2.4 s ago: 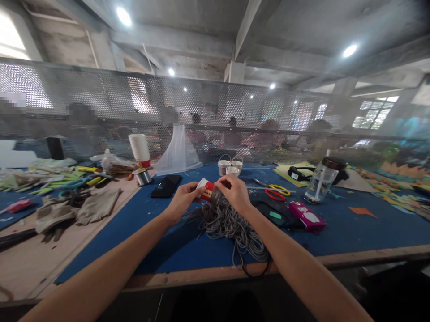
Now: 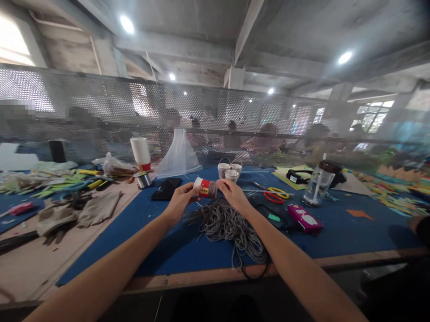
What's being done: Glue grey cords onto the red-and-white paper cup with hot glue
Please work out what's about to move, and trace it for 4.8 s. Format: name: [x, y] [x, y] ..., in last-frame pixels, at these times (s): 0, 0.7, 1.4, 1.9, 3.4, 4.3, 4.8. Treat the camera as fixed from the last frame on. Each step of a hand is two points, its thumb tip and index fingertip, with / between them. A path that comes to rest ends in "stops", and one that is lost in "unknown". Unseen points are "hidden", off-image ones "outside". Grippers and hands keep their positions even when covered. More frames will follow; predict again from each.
red-and-white paper cup: [205, 188] [203, 187] [203, 187] [203, 186] [199, 184] stops
blue hot glue gun: hidden [223, 189] [223, 189] [223, 189] [233, 186] [226, 172] [223, 179]
grey cord strand: [213, 189] [212, 186] [211, 186] [212, 185] [207, 183] stops
left hand: [202, 187]/[204, 188] [201, 185]/[203, 187] [201, 187]/[201, 188] [199, 185]/[200, 185] [195, 184]/[195, 183] stops
right hand: [218, 183]/[216, 184] [213, 192]/[214, 180] [214, 191]/[215, 179] [218, 188]/[218, 188] [235, 183]/[234, 190] [224, 179]/[225, 178] [218, 185]/[221, 185]

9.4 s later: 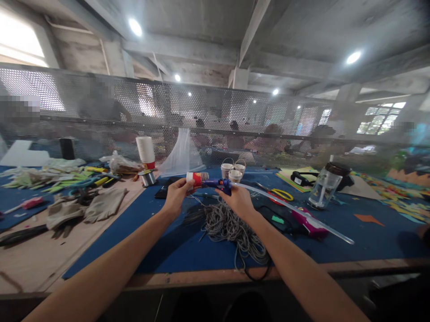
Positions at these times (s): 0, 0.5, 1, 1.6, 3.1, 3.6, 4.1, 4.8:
red-and-white paper cup: [196, 180] [196, 180] [196, 180] [196, 181] [193, 183] [197, 183] [203, 184] [206, 186]
grey cord strand: [204, 178] [203, 177] [204, 178] [203, 179] [201, 181] [205, 182] [211, 185] [215, 187]
left hand: [196, 180]/[196, 180] [195, 180]/[195, 180] [195, 180]/[195, 180] [195, 180]/[195, 181] [192, 180]/[190, 181] [195, 181]/[194, 182] [203, 186]/[203, 184] [207, 189]/[207, 187]
right hand: [218, 190]/[222, 189] [217, 191]/[222, 188] [217, 191]/[222, 188] [218, 188]/[222, 189] [225, 186]/[228, 189] [228, 189]/[231, 189] [213, 193]/[216, 186] [221, 188]/[220, 187]

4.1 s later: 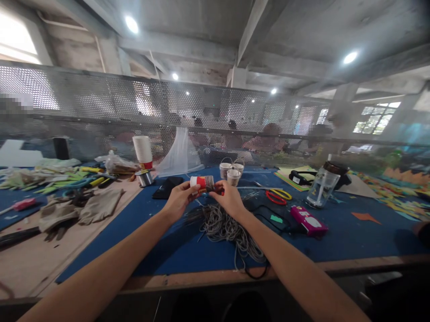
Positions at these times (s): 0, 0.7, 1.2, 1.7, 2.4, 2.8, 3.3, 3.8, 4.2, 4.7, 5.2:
red-and-white paper cup: [202, 183] [204, 186] [206, 188] stops
grey cord strand: [210, 184] [213, 187] [214, 188] [216, 190] stops
left hand: [201, 186]/[201, 183] [205, 188]/[205, 187] [207, 191]/[208, 189] [209, 192]/[210, 191] stops
right hand: [211, 193]/[214, 186] [219, 187]/[218, 186] [219, 185]/[217, 185] [219, 184]/[219, 184] stops

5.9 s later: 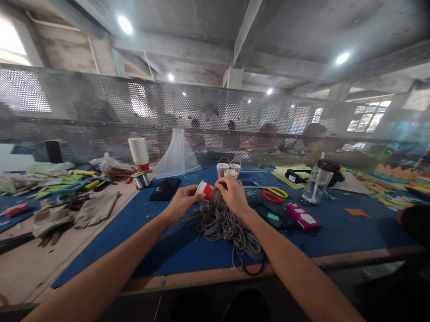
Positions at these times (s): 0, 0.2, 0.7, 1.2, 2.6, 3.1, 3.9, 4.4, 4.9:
red-and-white paper cup: [206, 191] [206, 190] [204, 185] [203, 185] [200, 183] [199, 184] stops
blue hot glue gun: hidden hidden hidden [222, 190] [222, 190] [222, 190] [225, 180] [223, 170] [221, 171]
grey cord strand: [214, 191] [215, 191] [213, 187] [213, 186] [209, 183] [208, 183] [208, 180] [206, 182] [204, 183]
left hand: [206, 194]/[209, 193] [207, 195]/[209, 193] [202, 190]/[204, 186] [199, 186]/[201, 187] [196, 186]/[196, 186] stops
right hand: [218, 184]/[217, 186] [218, 184]/[217, 186] [215, 185]/[216, 184] [212, 194]/[215, 178] [220, 182]/[218, 189] [228, 191]/[234, 197] [229, 180]/[227, 187] [225, 179]/[225, 176] [220, 181]/[222, 178]

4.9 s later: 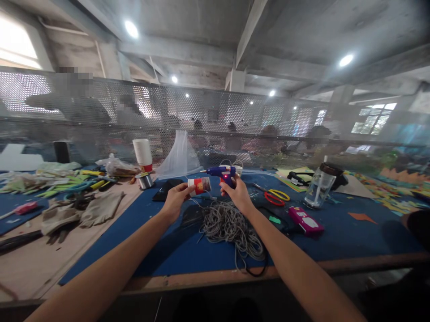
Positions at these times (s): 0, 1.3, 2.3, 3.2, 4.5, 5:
blue hot glue gun: [224, 174] [218, 185] [216, 187] stops
right hand: [222, 183]/[224, 180] [214, 192]/[215, 186] [212, 193]/[215, 192] [212, 194]/[217, 194] stops

